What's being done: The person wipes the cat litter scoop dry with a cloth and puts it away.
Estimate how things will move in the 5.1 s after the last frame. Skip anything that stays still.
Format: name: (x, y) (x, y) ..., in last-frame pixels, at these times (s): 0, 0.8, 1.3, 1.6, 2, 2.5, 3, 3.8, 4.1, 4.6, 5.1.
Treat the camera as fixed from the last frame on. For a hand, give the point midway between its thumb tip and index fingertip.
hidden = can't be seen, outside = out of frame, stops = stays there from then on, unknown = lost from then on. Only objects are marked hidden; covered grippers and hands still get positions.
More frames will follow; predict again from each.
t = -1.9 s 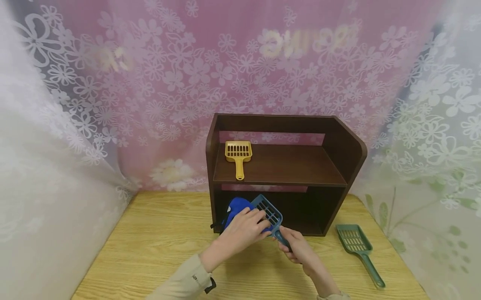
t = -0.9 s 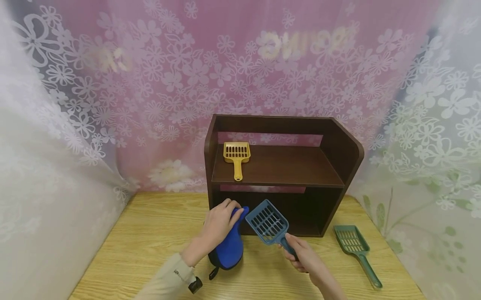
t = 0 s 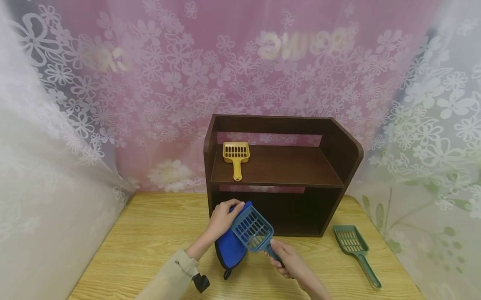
blue litter scoop: (257, 233) (251, 246) (244, 250) (246, 252) (254, 251) (268, 238) (266, 229) (267, 221) (273, 214) (268, 221) (264, 227)
blue cloth: (231, 242) (230, 235) (240, 236) (230, 241) (222, 246) (225, 242) (239, 239) (253, 242) (259, 246) (253, 241) (243, 233)
left hand: (250, 203) (264, 220) (270, 233) (264, 230) (256, 226) (250, 217) (251, 204) (255, 209) (261, 216) (254, 208) (250, 201)
right hand: (273, 248) (271, 251) (267, 255) (270, 255) (275, 253) (287, 247) (279, 242) (273, 236) (278, 229) (275, 236) (274, 242)

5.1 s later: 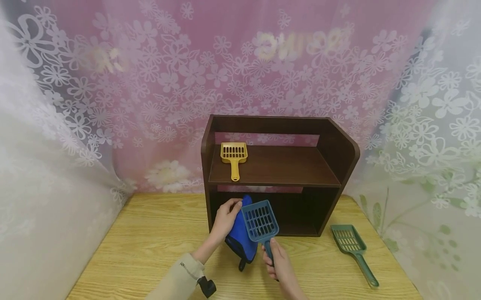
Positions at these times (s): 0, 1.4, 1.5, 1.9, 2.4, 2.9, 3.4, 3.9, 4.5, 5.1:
blue litter scoop: (262, 227) (258, 232) (260, 232) (267, 230) (276, 220) (282, 182) (276, 157) (271, 156) (265, 156) (265, 157)
blue cloth: (241, 233) (232, 242) (230, 244) (226, 246) (225, 242) (223, 248) (224, 247) (228, 241) (233, 245) (234, 245)
left hand: (248, 201) (252, 209) (252, 211) (246, 217) (245, 218) (247, 229) (246, 226) (247, 220) (252, 223) (251, 222)
right hand: (272, 241) (275, 245) (275, 245) (283, 244) (293, 235) (296, 199) (283, 170) (275, 162) (274, 163) (290, 162)

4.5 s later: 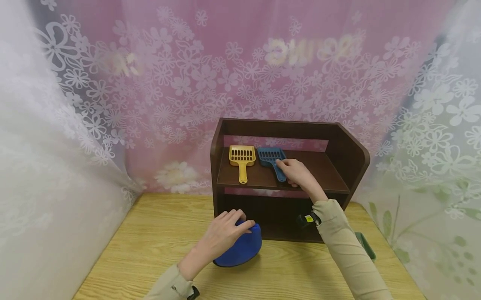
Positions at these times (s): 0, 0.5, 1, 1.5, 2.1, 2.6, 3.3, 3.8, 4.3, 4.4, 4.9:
green litter scoop: (365, 247) (365, 247) (365, 247) (365, 247) (365, 247) (365, 249) (365, 253) (356, 250) (331, 248) (326, 247) (296, 242)
blue cloth: (240, 247) (241, 247) (241, 247) (242, 249) (241, 250) (241, 249) (241, 249) (242, 249) (242, 249) (242, 248) (240, 237)
left hand: (259, 226) (258, 225) (257, 225) (259, 227) (259, 229) (258, 229) (258, 228) (259, 228) (258, 226) (257, 225) (258, 215)
right hand: (282, 167) (298, 166) (325, 180) (356, 212) (383, 247) unknown

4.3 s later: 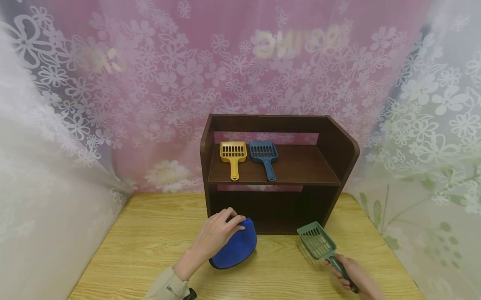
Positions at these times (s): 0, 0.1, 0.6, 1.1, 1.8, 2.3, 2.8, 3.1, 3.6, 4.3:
green litter scoop: (320, 246) (315, 245) (286, 240) (265, 240) (268, 239) (268, 238) (267, 237) (264, 234) stops
blue cloth: (236, 246) (235, 246) (233, 234) (248, 222) (247, 215) (245, 213) (242, 210) (238, 208) (236, 218) (232, 222)
left hand: (251, 223) (250, 222) (250, 212) (268, 209) (275, 229) (276, 225) (273, 223) (267, 215) (260, 206) (260, 214)
right hand: (331, 258) (326, 256) (301, 251) (280, 248) (278, 243) (276, 240) (275, 240) (273, 239) (275, 241) (281, 239)

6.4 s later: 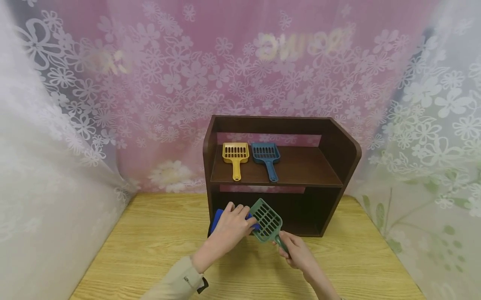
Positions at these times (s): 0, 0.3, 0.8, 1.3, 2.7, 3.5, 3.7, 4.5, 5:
green litter scoop: (268, 225) (270, 227) (268, 224) (264, 228) (261, 232) (256, 242) (251, 245) (247, 248) (253, 247)
blue cloth: (228, 222) (229, 241) (237, 245) (235, 245) (229, 242) (223, 232) (225, 236) (238, 234) (220, 241)
left hand: (260, 224) (251, 213) (246, 210) (248, 209) (248, 209) (255, 210) (261, 216) (268, 224) (254, 218)
right hand: (281, 235) (284, 238) (280, 237) (278, 241) (278, 244) (276, 249) (272, 252) (267, 251) (274, 251)

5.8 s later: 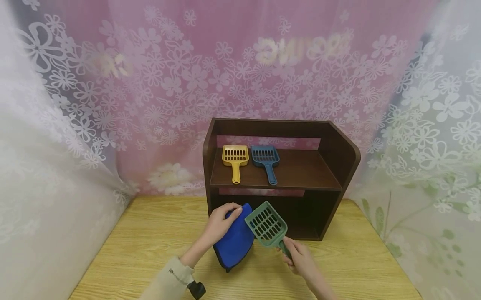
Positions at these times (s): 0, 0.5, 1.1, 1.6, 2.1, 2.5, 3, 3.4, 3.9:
green litter scoop: (270, 229) (265, 231) (272, 225) (272, 223) (266, 229) (262, 237) (258, 245) (267, 239) (284, 228)
blue cloth: (235, 241) (246, 236) (257, 243) (259, 248) (251, 242) (239, 248) (236, 248) (236, 253) (229, 258)
left hand: (248, 209) (250, 205) (259, 219) (260, 222) (250, 211) (251, 211) (251, 214) (250, 222) (246, 227)
right hand: (284, 243) (277, 246) (279, 240) (278, 237) (276, 245) (277, 253) (275, 258) (284, 253) (300, 244)

